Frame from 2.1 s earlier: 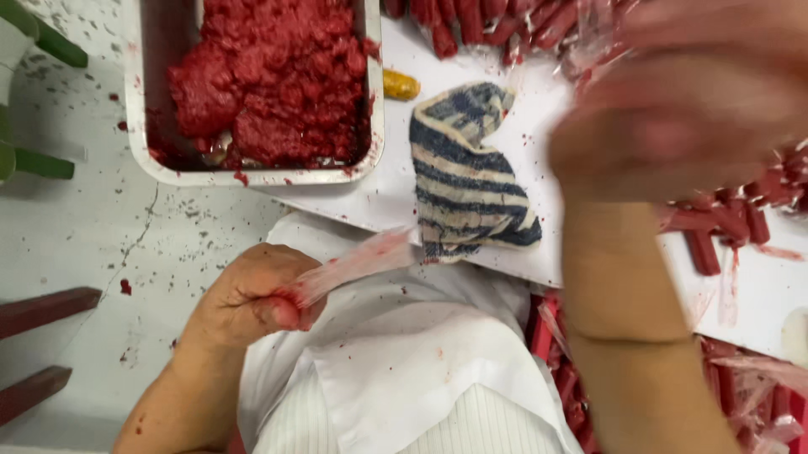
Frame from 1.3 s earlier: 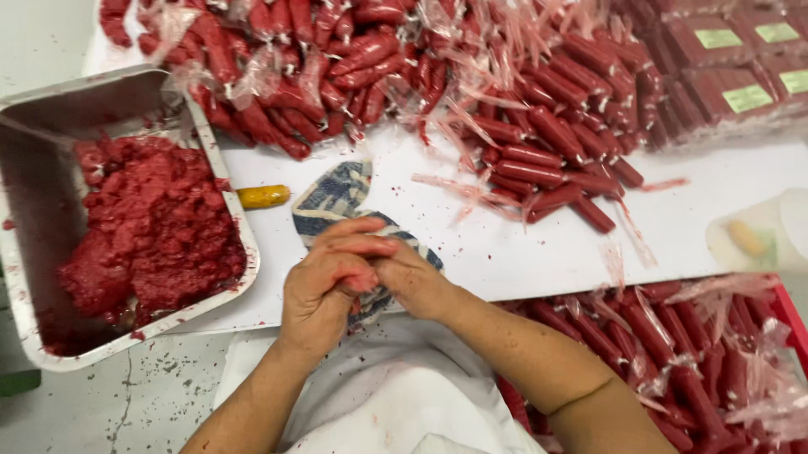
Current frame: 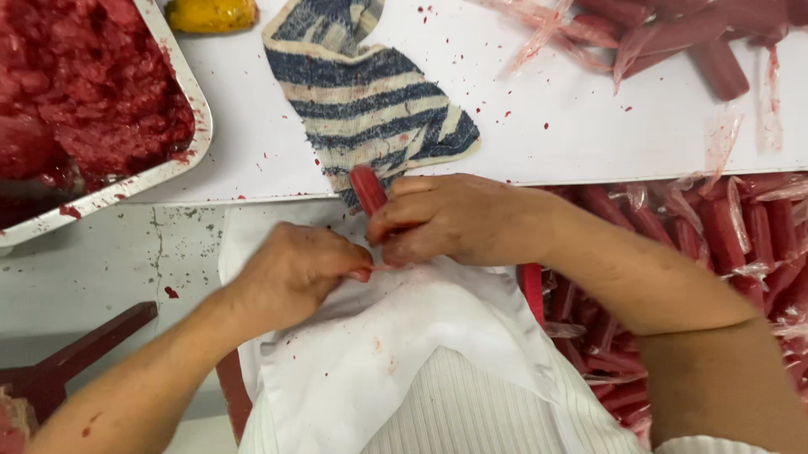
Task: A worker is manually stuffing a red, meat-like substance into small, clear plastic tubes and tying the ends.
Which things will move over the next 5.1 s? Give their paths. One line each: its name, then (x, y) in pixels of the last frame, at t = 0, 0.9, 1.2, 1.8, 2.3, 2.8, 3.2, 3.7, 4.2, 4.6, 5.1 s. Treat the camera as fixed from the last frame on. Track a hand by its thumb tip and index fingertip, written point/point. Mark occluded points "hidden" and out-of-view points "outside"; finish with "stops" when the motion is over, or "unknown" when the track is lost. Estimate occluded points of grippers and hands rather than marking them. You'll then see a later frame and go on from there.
yellow-handled pricking tool: (211, 13) (211, 13) (264, 52) (355, 120) (360, 110) (271, 78) stops
red sausage in clear plastic tube: (372, 197) (396, 145) (423, 95) (428, 93) (431, 92) (418, 45) (381, 85) (388, 103) hidden hidden hidden
left hand: (354, 275)/(374, 284) (365, 156)/(348, 176) (268, 43)/(264, 23) (335, 129)/(348, 102) (332, 125)/(353, 87) (426, 176)/(388, 101) (403, 156)/(377, 101) (381, 121)/(384, 113) (355, 74)/(396, 38) (409, 71)/(411, 59) (380, 54)/(383, 24)
right hand: (397, 259)/(381, 268) (389, 188)/(393, 189) (455, 76)/(454, 75) (470, 80)/(470, 73) (470, 77)/(468, 73) (403, 125)/(381, 130) (387, 88)/(384, 71) (380, 109)/(364, 85) outside outside outside

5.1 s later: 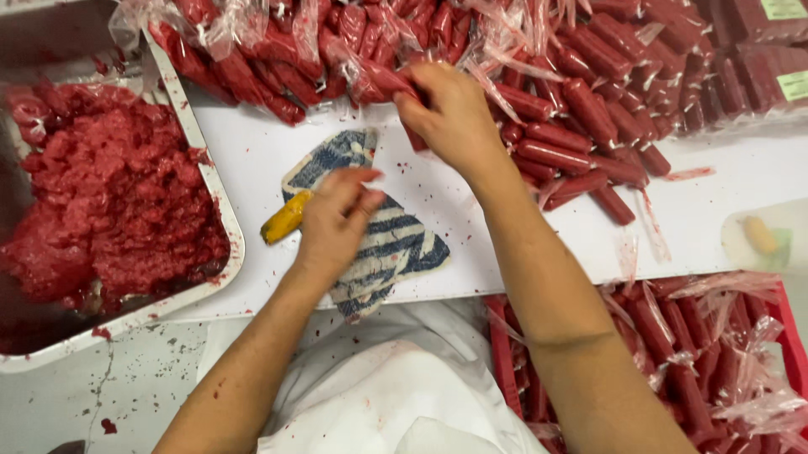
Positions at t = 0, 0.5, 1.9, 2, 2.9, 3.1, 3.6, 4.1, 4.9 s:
red sausage in clear plastic tube: (412, 116) (404, 267) (378, 295) (374, 292) (251, 397) outside (272, 328) (448, 250) (401, 306)
left hand: (377, 203)/(378, 182) (428, 256)/(435, 237) (405, 322)/(388, 300) (411, 324)/(398, 285) (278, 397)/(272, 411) outside (267, 376)/(253, 292) (431, 308)/(442, 298) (367, 368)/(378, 372)
right hand: (404, 106)/(408, 104) (442, 268)/(455, 252) (406, 272)/(420, 290) (391, 278)/(407, 284) (345, 271)/(380, 270) (105, 250)/(162, 169) (290, 342)/(314, 357) (437, 297)/(417, 302) (414, 361)/(397, 365)

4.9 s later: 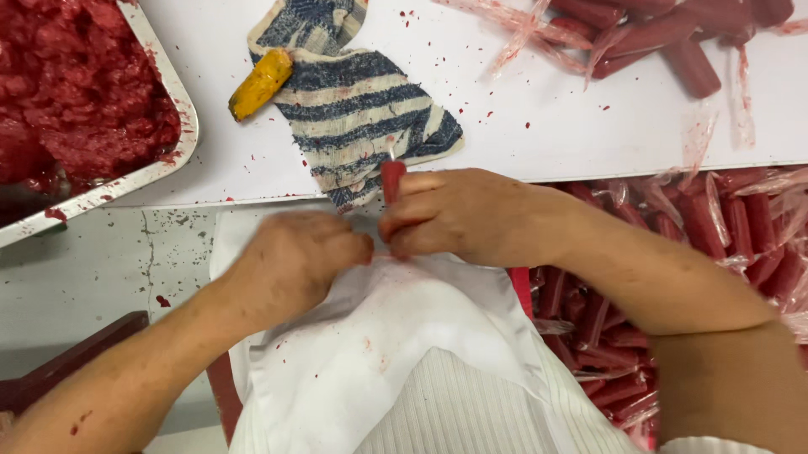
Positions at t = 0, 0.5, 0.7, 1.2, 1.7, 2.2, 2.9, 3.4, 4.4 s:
red sausage in clear plastic tube: (394, 189) (370, 181) (345, 116) (336, 148) (380, 144) (391, 156) hidden hidden hidden
red sausage in clear plastic tube: outside outside outside outside outside outside outside outside (361, 120)
left hand: (358, 257)/(370, 263) (398, 163)/(406, 170) (398, 159)/(404, 182) (384, 188)/(375, 164) (405, 190)/(375, 157) (402, 183)/(405, 185) (395, 93)/(395, 72) (381, 97)/(386, 88) (336, 49)/(367, 81)
right hand: (404, 250)/(386, 254) (417, 151)/(417, 150) (404, 128)/(397, 144) (391, 158)/(383, 186) (375, 143)/(380, 127) (395, 181)/(366, 133) outside outside (351, 100)/(363, 136)

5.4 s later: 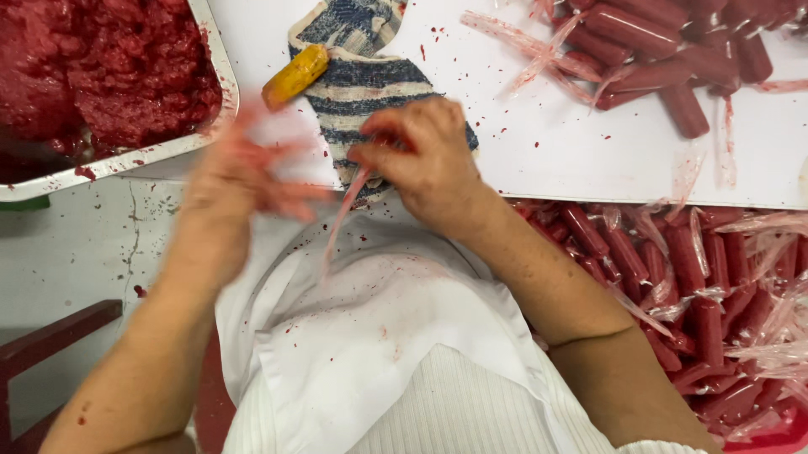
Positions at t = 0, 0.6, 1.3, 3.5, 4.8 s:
red sausage in clear plastic tube: (389, 141) (397, 264) (371, 118) hidden hidden
left hand: (261, 187)/(277, 125) (372, 236)/(372, 253) (379, 169)/(372, 203) (401, 99)/(402, 86) (403, 133)/(406, 115)
right hand: (363, 166)/(355, 159) (420, 270)/(402, 273) (419, 156)/(393, 165) outside (609, 56)/(561, 49)

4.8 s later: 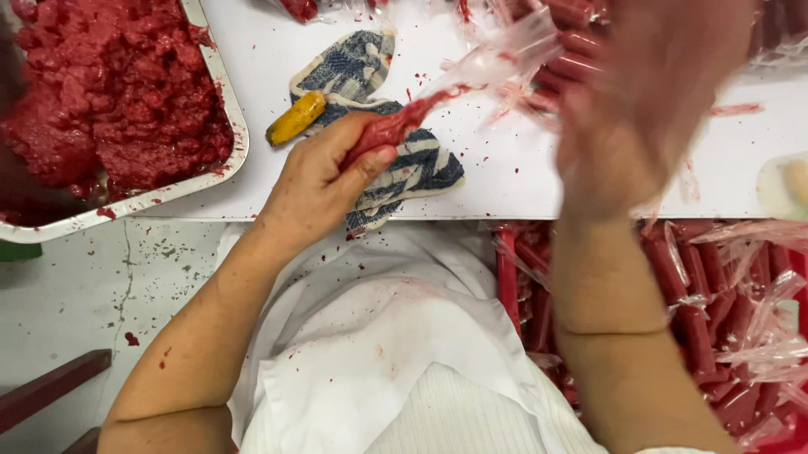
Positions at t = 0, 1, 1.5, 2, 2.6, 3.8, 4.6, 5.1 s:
red sausage in clear plastic tube: (379, 135) (355, 214) (314, 252) (79, 390) (310, 137) (374, 181) (365, 119) (384, 153)
left hand: (396, 161)/(397, 146) (371, 239)/(361, 180) (316, 258)/(326, 271) (98, 395)/(136, 393) (267, 237)/(246, 151) (346, 270)/(353, 273) (399, 179)/(397, 202) (376, 148)/(367, 152)
right hand: (561, 89)/(523, 85) (364, 200)/(362, 202) (318, 248)/(324, 229) outside/(126, 50) (309, 186)/(311, 217) (374, 241)/(368, 245) (405, 156)/(394, 161) (400, 152)/(396, 174)

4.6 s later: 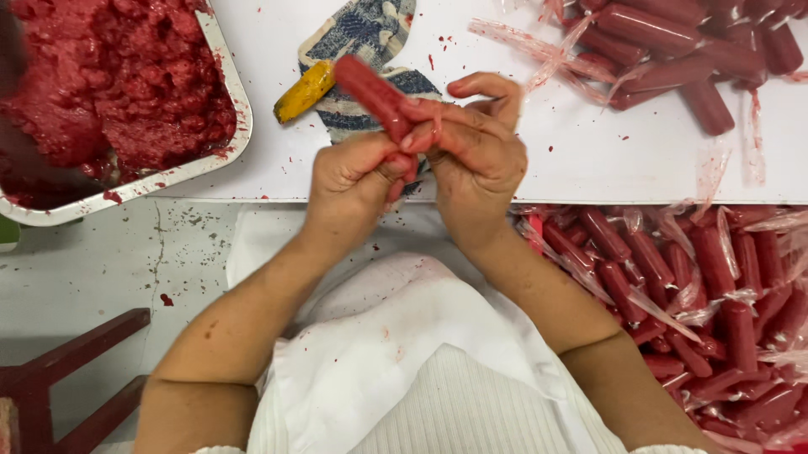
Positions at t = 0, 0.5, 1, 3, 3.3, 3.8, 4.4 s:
red sausage in clear plastic tube: (372, 96) (395, 134) (429, 106) hidden hidden hidden hidden
red sausage in clear plastic tube: hidden hidden hidden hidden outside (421, 114) (370, 104)
left hand: (411, 163)/(409, 188) (386, 128)/(376, 133) (430, 156)/(400, 131) (395, 118)/(404, 103) (342, 63)/(359, 28) (449, 31)/(467, 27) outside
right hand: (416, 140)/(404, 145) (412, 133)/(407, 158) (439, 159)/(414, 131) unknown

